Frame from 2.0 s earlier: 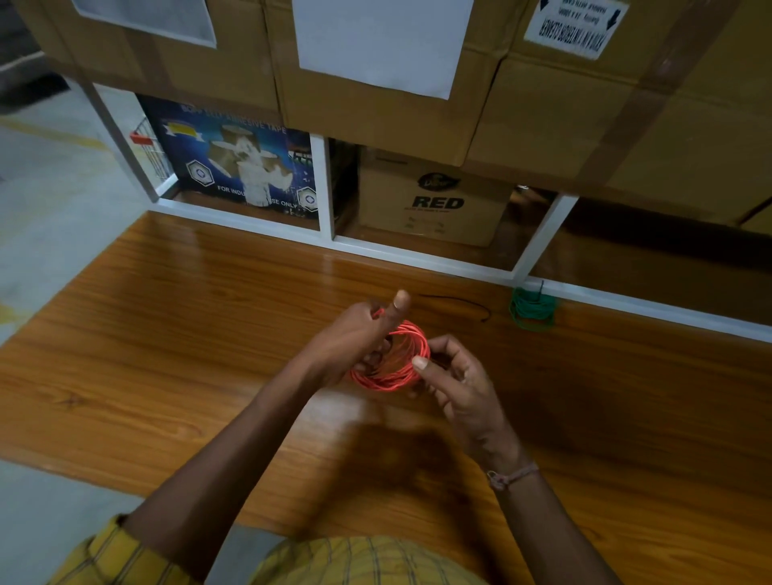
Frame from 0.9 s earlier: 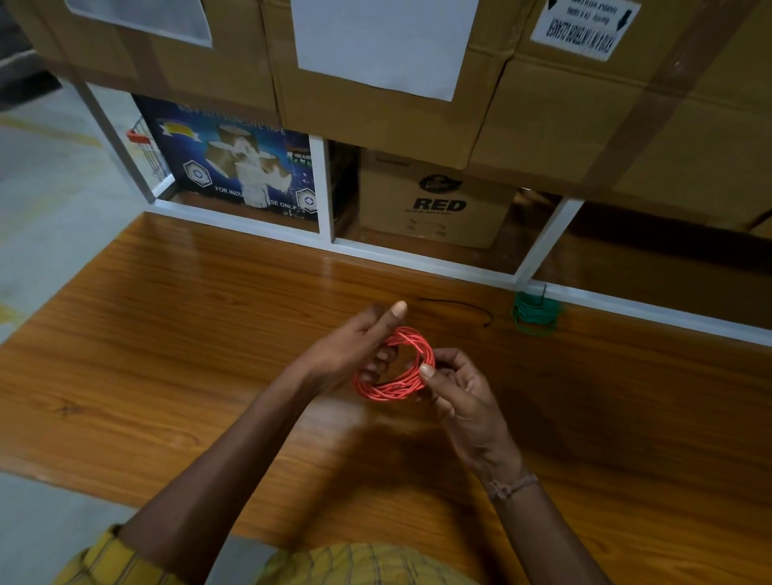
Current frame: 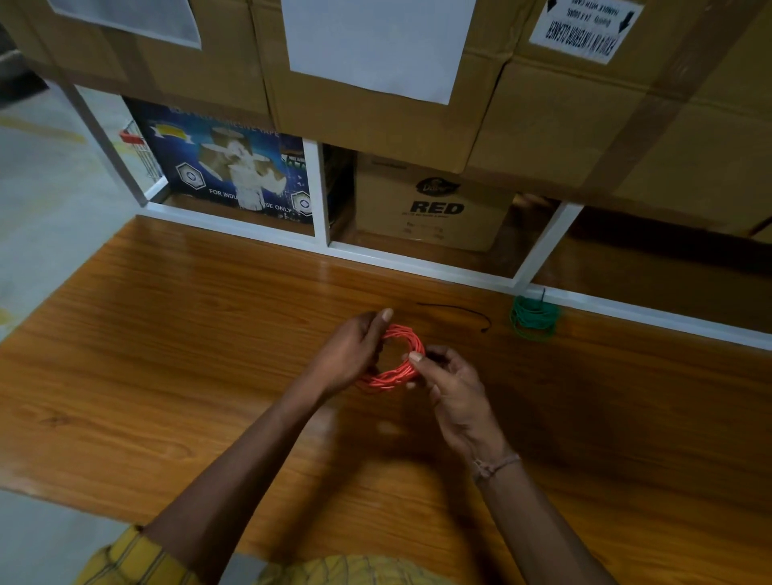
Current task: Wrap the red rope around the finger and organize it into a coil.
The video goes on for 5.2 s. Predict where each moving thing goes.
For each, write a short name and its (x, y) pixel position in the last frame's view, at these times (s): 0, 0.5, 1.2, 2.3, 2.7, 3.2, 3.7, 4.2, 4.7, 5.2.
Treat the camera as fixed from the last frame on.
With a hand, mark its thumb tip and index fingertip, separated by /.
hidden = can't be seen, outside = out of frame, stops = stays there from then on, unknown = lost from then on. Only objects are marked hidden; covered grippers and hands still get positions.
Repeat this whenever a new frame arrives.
red rope coil: (391, 357) (376, 350) (374, 377) (385, 414) (385, 409) (383, 406) (388, 404) (369, 446) (367, 456) (367, 454)
black zip tie: (458, 308) (445, 304) (450, 313) (419, 373) (422, 380) (416, 375) (420, 354) (384, 391) stops
left hand: (389, 311)/(388, 343) (371, 311)/(369, 335) (369, 335)/(369, 362) (384, 364)/(382, 387) (383, 362)/(385, 381) (385, 362)/(386, 358) (384, 357)/(383, 365) (373, 380)/(374, 383) stops
right hand: (410, 358)/(414, 349) (449, 313)/(445, 310) (462, 324)/(457, 325) (407, 380)/(410, 374) (411, 386)/(415, 379) (404, 387)/(405, 381) (422, 354)/(414, 349) (395, 395)/(398, 424) (393, 404)/(400, 432) (397, 405)/(403, 431)

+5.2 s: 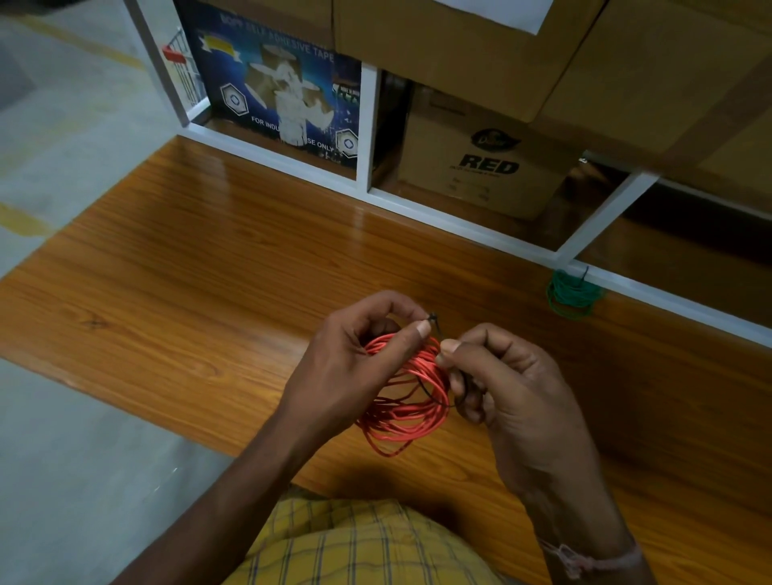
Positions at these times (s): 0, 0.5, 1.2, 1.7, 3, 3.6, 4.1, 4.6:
black zip tie: (437, 333) (439, 337) (441, 331) (446, 349) (445, 325) (454, 320) (443, 304) (455, 291)
left hand: (423, 324)/(423, 322) (421, 332)/(426, 329) (422, 339)/(430, 333) (422, 343)/(432, 338) (433, 333)/(440, 316) (434, 336)/(431, 335) (427, 341)/(423, 341) (425, 343)/(415, 348)
right hand: (442, 347)/(446, 373) (443, 350)/(441, 374) (445, 344)/(449, 346) (453, 339)/(450, 323) (459, 320)/(462, 318) (479, 306)/(476, 309) (462, 298)/(466, 291) (448, 294)/(443, 305)

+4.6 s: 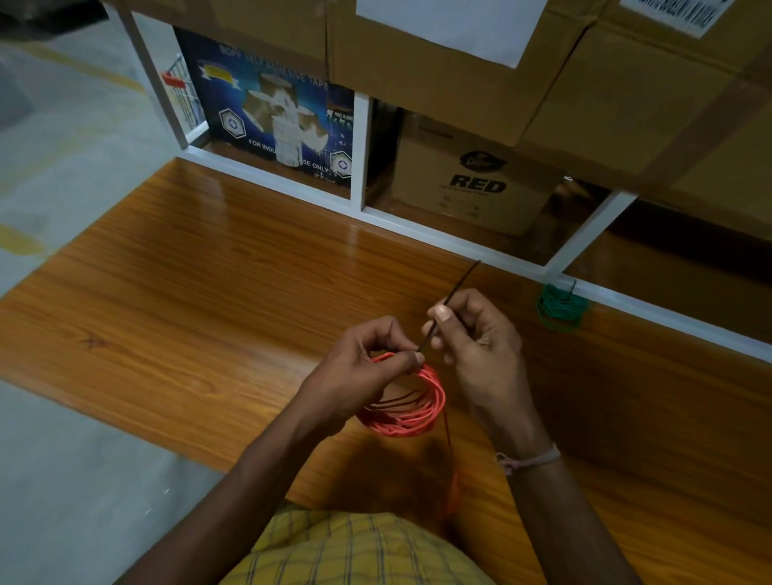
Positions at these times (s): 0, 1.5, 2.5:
red rope coil: (404, 398) (450, 363) (519, 277)
black zip tie: (445, 306) (462, 278) (453, 277)
left hand: (418, 357)/(408, 362) (454, 322)/(451, 323) (503, 292)/(514, 290)
right hand: (438, 310)/(433, 320) (492, 317)/(451, 337) (532, 286)/(528, 281)

